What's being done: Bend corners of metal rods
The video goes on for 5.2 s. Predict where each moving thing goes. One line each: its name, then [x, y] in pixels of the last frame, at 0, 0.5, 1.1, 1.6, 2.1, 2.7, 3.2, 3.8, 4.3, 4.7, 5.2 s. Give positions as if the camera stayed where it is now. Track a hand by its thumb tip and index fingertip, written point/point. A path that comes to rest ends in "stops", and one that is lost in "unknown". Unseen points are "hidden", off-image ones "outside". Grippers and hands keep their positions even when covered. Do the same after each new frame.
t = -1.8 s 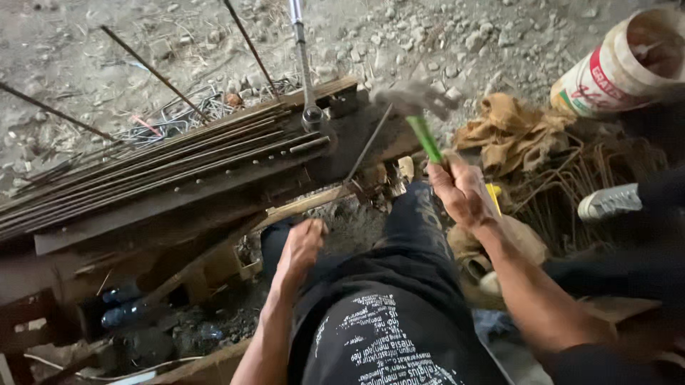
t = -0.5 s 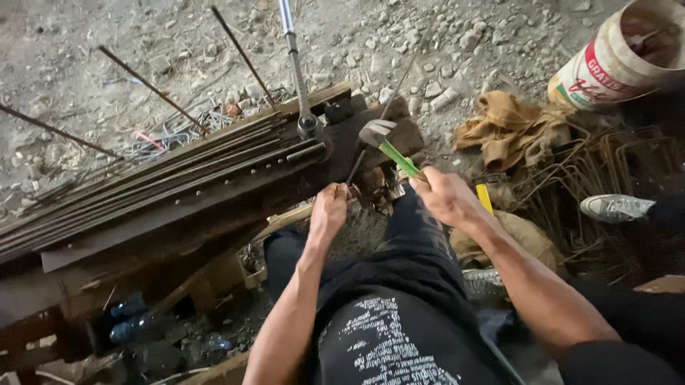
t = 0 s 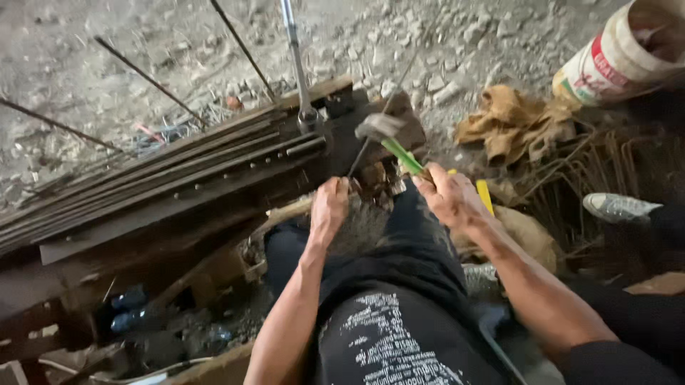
claw hammer with green handle: [408, 160] [392, 162] [462, 125] [457, 139] [439, 138] [466, 113] [448, 132] [442, 135] [439, 140] [448, 135] [424, 157]
thin metal rod: [380, 118] [377, 144] [347, 183] [336, 207] [329, 220] [330, 217] [329, 222] [328, 219] [333, 216] [336, 205] [347, 187]
left hand: [345, 193]/[348, 205] [344, 203]/[344, 204] [300, 263]/[302, 266] [281, 315]/[282, 315] [260, 350]/[260, 351] [251, 370]/[250, 364] [250, 367]/[250, 375] [252, 362]/[252, 372] [262, 352]/[260, 364] [264, 338]/[266, 335] [276, 311]/[279, 310]
right hand: [421, 195]/[433, 200] [399, 184]/[400, 182] [453, 155]/[460, 167] [452, 162]/[453, 167] [441, 153]/[446, 167] [458, 135]/[456, 139] [448, 152]/[450, 161] [445, 152]/[450, 168] [442, 158]/[447, 170] [449, 158]/[452, 166] [423, 176]/[438, 183]

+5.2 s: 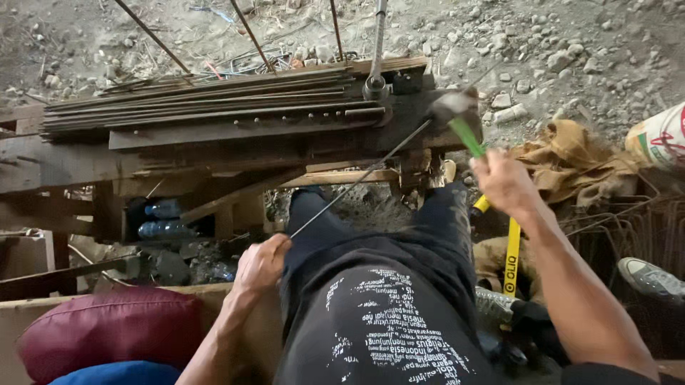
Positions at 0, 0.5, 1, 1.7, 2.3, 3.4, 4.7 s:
claw hammer with green handle: [473, 145] [481, 140] [485, 139] [468, 140] [418, 158] [134, 165] [141, 161]
thin metal rod: [387, 156] [403, 133] [424, 119] [460, 74] [437, 124] [424, 104] [242, 113]
left hand: [288, 248]/[291, 249] [316, 216]/[315, 220] [331, 209]/[333, 211] [372, 167]/[377, 170] [408, 208]/[407, 212] [159, 190]/[126, 166] [131, 163]/[94, 160]
right hand: [466, 163]/[479, 176] [471, 164]/[480, 173] [471, 157]/[474, 168] [459, 174]/[467, 189] [410, 170]/[404, 176] [437, 137]/[432, 110] [373, 106]/[364, 99]

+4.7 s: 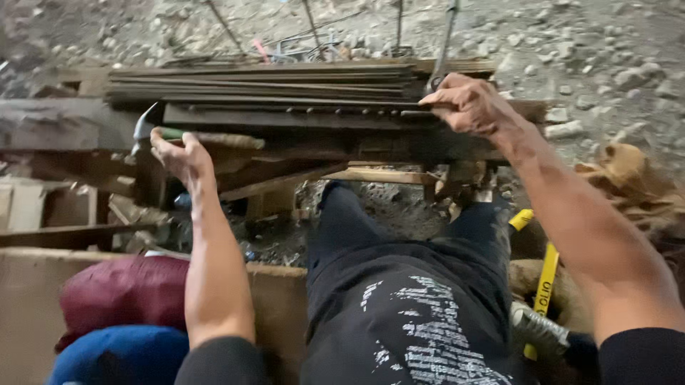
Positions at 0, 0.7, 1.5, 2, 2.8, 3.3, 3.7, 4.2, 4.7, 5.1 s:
thin metal rod: [300, 103] [293, 106] [290, 106] [285, 100] [286, 100] [288, 97] [292, 98] [291, 106] [285, 108] [283, 105]
long steel bending lever: [453, 11] [453, 11] [453, 11] [453, 11] [501, 21] [580, 47] [583, 53] [607, 112] [599, 207] [591, 231]
left hand: [186, 139]/[154, 132] [330, 117]/[332, 107] [331, 117]/[334, 107] [329, 116]/[333, 105] [331, 113]/[334, 103] [331, 114]/[335, 102] [332, 112]/[334, 104] [332, 117]/[334, 108] stops
right hand: [436, 110]/[428, 102] [464, 115]/[466, 107] [457, 112]/[457, 110] [479, 93]/[473, 87] [485, 46]/[485, 52] [600, 64]/[572, 46] [598, 72]/[575, 48] [618, 126]/[615, 117] [578, 214]/[599, 226] [563, 234]/[584, 254]

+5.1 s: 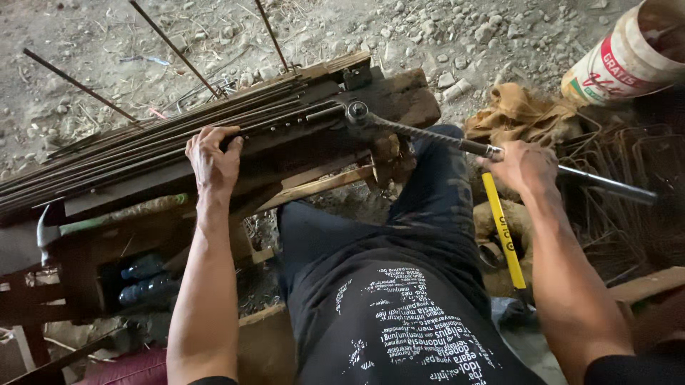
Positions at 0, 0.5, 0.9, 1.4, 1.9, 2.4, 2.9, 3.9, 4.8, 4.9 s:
thin metal rod: [190, 150] [194, 146] [193, 152] [200, 151] [220, 106] outside [403, 129] [419, 81] [411, 88] [407, 91]
long steel bending lever: [492, 153] [491, 120] [474, 78] [299, 1] stops
left hand: [242, 146]/[239, 135] [241, 148]/[239, 137] [236, 148]/[235, 148] [237, 150]/[238, 146] [234, 103]/[243, 98] [420, 22]/outside [327, 166]/[332, 155] [251, 145]/[246, 122] [246, 151]/[242, 129] [247, 150]/[243, 128]
right hand: [478, 166]/[499, 175] [473, 143]/[496, 116] [466, 110]/[480, 72] [350, 122]/[360, 119] [372, 57]/[368, 69] [440, 92]/[434, 96] [450, 105]/[447, 94] [449, 90]/[449, 86] [425, 86]/[429, 84] [422, 86]/[427, 87]

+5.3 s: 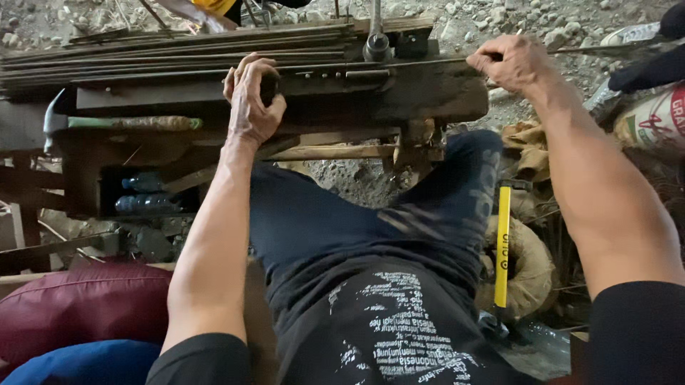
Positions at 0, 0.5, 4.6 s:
thin metal rod: [455, 60] [444, 62] [417, 174]
long steel bending lever: [376, 11] [376, 11] [532, 104]
left hand: [279, 105]/[278, 82] [284, 104]/[278, 78] [441, 253]/[455, 240]
right hand: [467, 64]/[473, 64] [444, 66]/[449, 69] [504, 109]/[524, 90]

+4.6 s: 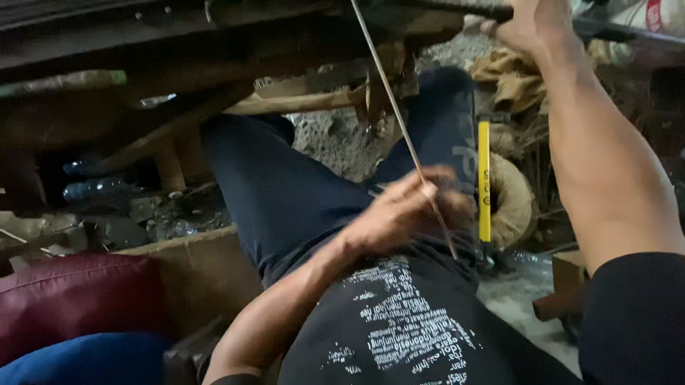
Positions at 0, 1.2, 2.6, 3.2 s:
thin metal rod: [394, 105] [367, 103] [390, 98] [411, 6]
long steel bending lever: [514, 14] [531, 48] [535, 5] hidden
left hand: [427, 190]/[440, 175] [385, 234]/[388, 231] [489, 245]/[493, 240] [275, 127]/[295, 121]
right hand: [484, 24]/outside [512, 62]/[546, 36] [488, 28]/[506, 1] [502, 89]/[482, 98]

